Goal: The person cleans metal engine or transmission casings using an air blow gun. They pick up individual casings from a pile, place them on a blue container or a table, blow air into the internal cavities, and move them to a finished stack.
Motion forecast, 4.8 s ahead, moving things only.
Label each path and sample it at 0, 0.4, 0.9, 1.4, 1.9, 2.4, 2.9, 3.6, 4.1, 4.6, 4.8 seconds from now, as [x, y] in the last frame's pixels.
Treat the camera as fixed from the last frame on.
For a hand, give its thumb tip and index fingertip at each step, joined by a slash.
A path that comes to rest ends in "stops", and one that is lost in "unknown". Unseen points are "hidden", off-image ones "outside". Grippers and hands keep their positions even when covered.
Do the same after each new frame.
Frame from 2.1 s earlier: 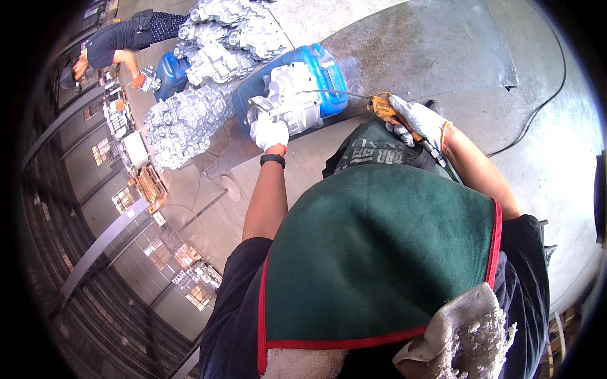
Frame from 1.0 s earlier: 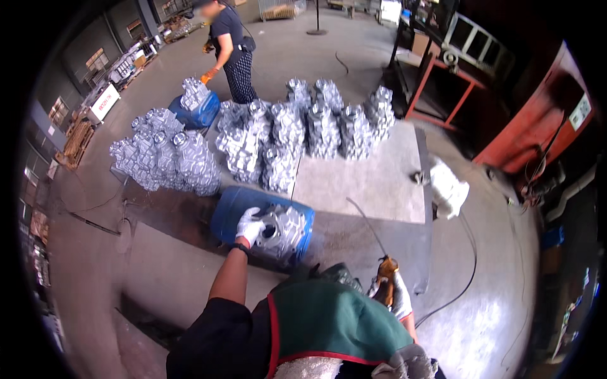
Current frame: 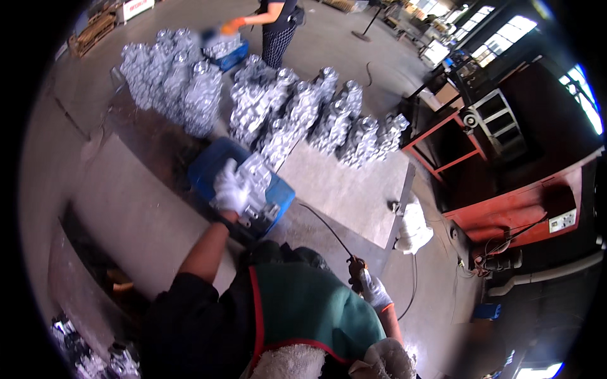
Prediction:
orange air blow gun with long nozzle: [358, 272] [323, 213] [354, 247] [339, 247] [336, 242] [344, 248] [343, 254] [337, 252] [342, 264] [345, 259] [343, 252]
silver metal transmission casing: [251, 191] [250, 192] [247, 185] [239, 178] stops
left hand: [251, 173]/[233, 162] [238, 172]/[222, 169] [228, 160]/[219, 174] [209, 158]/[205, 178] stops
right hand: [362, 271]/[351, 279] [323, 219]/[323, 231] [364, 239]/[344, 248] [353, 237]/[332, 248] [348, 232]/[327, 242] [355, 238]/[337, 249] [354, 245]/[336, 256] [348, 243]/[331, 253] [353, 254]/[336, 265] [356, 249]/[338, 262] [356, 242]/[335, 255]

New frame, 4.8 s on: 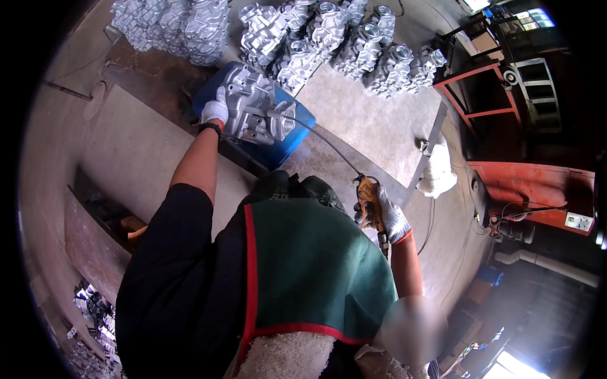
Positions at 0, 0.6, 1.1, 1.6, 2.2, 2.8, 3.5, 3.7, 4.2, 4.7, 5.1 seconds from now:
orange air blow gun with long nozzle: [368, 193] [375, 194] [365, 189] [355, 184] [363, 207] [366, 202] [375, 194] [363, 187] [359, 203] [366, 184] [346, 213]
silver metal transmission casing: [254, 105] [251, 105] [251, 105] [251, 106] [250, 106] [254, 108] [261, 110] [272, 113] [266, 114] [270, 106] [277, 103]
right hand: [384, 185]/[359, 195] [388, 190]/[370, 206] [378, 186]/[359, 200] [364, 180]/[347, 196] [376, 202]/[354, 212] [380, 197]/[359, 203] [390, 192]/[365, 189] [376, 191]/[356, 190] [366, 210]/[363, 215] [375, 187]/[355, 200] [357, 207]/[340, 219]

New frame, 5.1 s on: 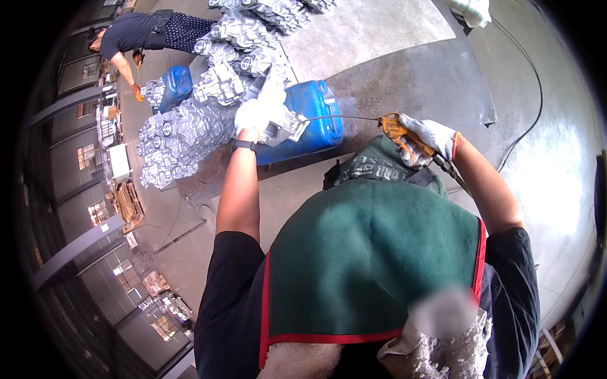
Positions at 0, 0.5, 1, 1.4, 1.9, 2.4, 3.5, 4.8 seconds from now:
orange air blow gun with long nozzle: [396, 130] [385, 131] [382, 124] [383, 128] [395, 126] [385, 137] [384, 130] [406, 127]
silver metal transmission casing: [275, 110] [276, 109] [277, 107] [276, 107] [275, 108] [278, 105] [321, 104] [308, 107]
left hand: [265, 106]/[259, 108] [267, 104]/[259, 108] [268, 105]/[259, 109] [267, 104]/[258, 108] [267, 103]/[258, 107] [273, 101]/[263, 104] [324, 132]/[322, 127] [314, 141]/[311, 143]
right hand: [401, 115]/[398, 141] [387, 119]/[377, 138] [386, 112]/[385, 137] [388, 115]/[386, 140] [402, 114]/[400, 142] [390, 125]/[388, 147] [389, 125]/[397, 154] [413, 124]/[423, 142]

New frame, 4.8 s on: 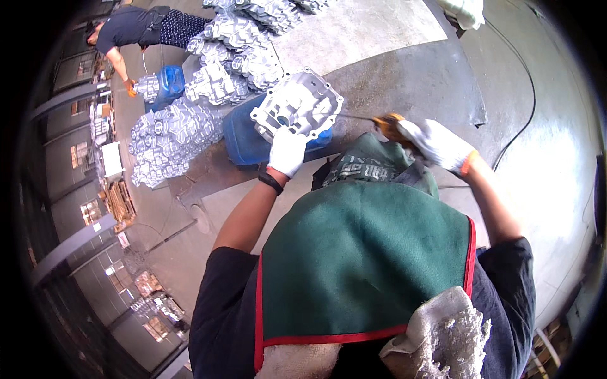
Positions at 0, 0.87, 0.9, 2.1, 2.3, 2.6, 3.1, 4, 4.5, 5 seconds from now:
orange air blow gun with long nozzle: [393, 128] [291, 84] [288, 83] [408, 100] [388, 97] [347, 131] [295, 197] [306, 268] [327, 254] [370, 185]
silver metal transmission casing: [297, 106] [254, 100] [254, 100] [259, 136] [255, 166] [299, 264] [337, 359] hidden hidden hidden
left hand: [302, 140]/[299, 142] [280, 112]/[264, 107] [278, 111]/[263, 107] [246, 137]/[240, 138] [259, 168]/[256, 169] [288, 263]/[283, 266] [341, 368]/[344, 366] [367, 337]/[368, 332] [314, 324]/[314, 326] [242, 177]/[242, 171]
right hand: [400, 124]/[410, 143] [290, 76]/[316, 80] [288, 78]/[315, 82] [396, 80]/[402, 100] [372, 81]/[378, 98] [328, 142]/[342, 144] [283, 200]/[300, 201] [299, 264]/[314, 271] [337, 252]/[338, 257] [379, 193]/[381, 199]

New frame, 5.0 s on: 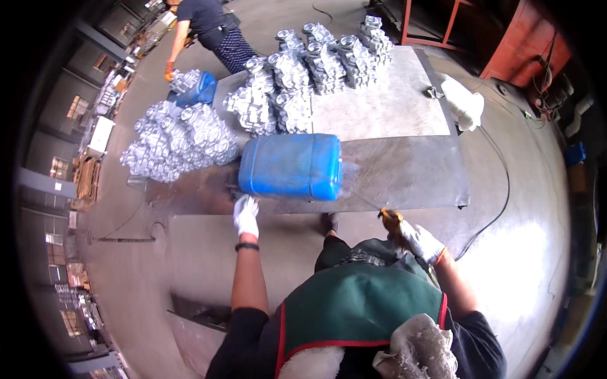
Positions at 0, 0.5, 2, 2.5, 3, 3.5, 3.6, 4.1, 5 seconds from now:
orange air blow gun with long nozzle: [392, 223] [400, 198] [424, 289] [416, 258] [405, 169] [431, 181] [427, 182] [411, 194] [403, 185]
silver metal transmission casing: [323, 61] [323, 61] [321, 100] [318, 100] [317, 143] [319, 151] [321, 153] stops
silver metal transmission casing: [329, 81] [329, 81] [341, 116] [340, 119] stops
left hand: [252, 199]/[253, 195] [303, 119]/[303, 122] [323, 115]/[320, 108] [328, 105]/[321, 105] [311, 154]/[312, 149] [313, 158]/[304, 150] [311, 160]/[302, 150] [311, 158]/[297, 147] [308, 158]/[293, 147]
right hand: [402, 226]/[395, 239] [407, 195]/[393, 207] [425, 284]/[409, 298] [417, 257]/[406, 270] [417, 165]/[401, 175] [439, 175]/[428, 195] [437, 177]/[428, 200] [420, 187]/[409, 202] [410, 180]/[401, 194]

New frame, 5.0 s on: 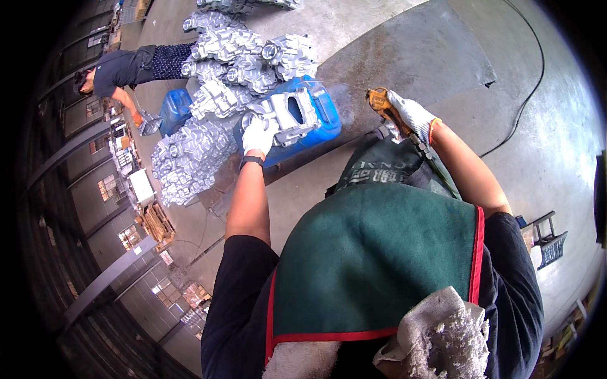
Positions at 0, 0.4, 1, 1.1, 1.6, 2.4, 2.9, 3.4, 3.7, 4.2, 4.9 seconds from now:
orange air blow gun with long nozzle: [381, 103] [379, 107] [385, 110] [393, 111] [395, 127] [392, 129] [389, 119] [373, 105] [371, 108] [390, 126] [393, 122]
left hand: [275, 123]/[259, 121] [275, 124]/[259, 121] [274, 124]/[259, 121] [274, 124]/[259, 122] [275, 122]/[258, 121] [275, 122]/[261, 120] [276, 122]/[263, 122] [278, 121]/[263, 121] [278, 121]/[265, 122] [272, 106]/[272, 112] [282, 140]/[268, 127]
right hand: [387, 92]/[384, 116] [386, 96]/[386, 123] [393, 99]/[393, 129] [401, 101]/[401, 130] [402, 115]/[400, 140] [396, 117]/[399, 144] [392, 107]/[400, 137] [373, 106]/[385, 122] [384, 129]/[378, 110] [397, 114]/[392, 139] [399, 111]/[399, 135]

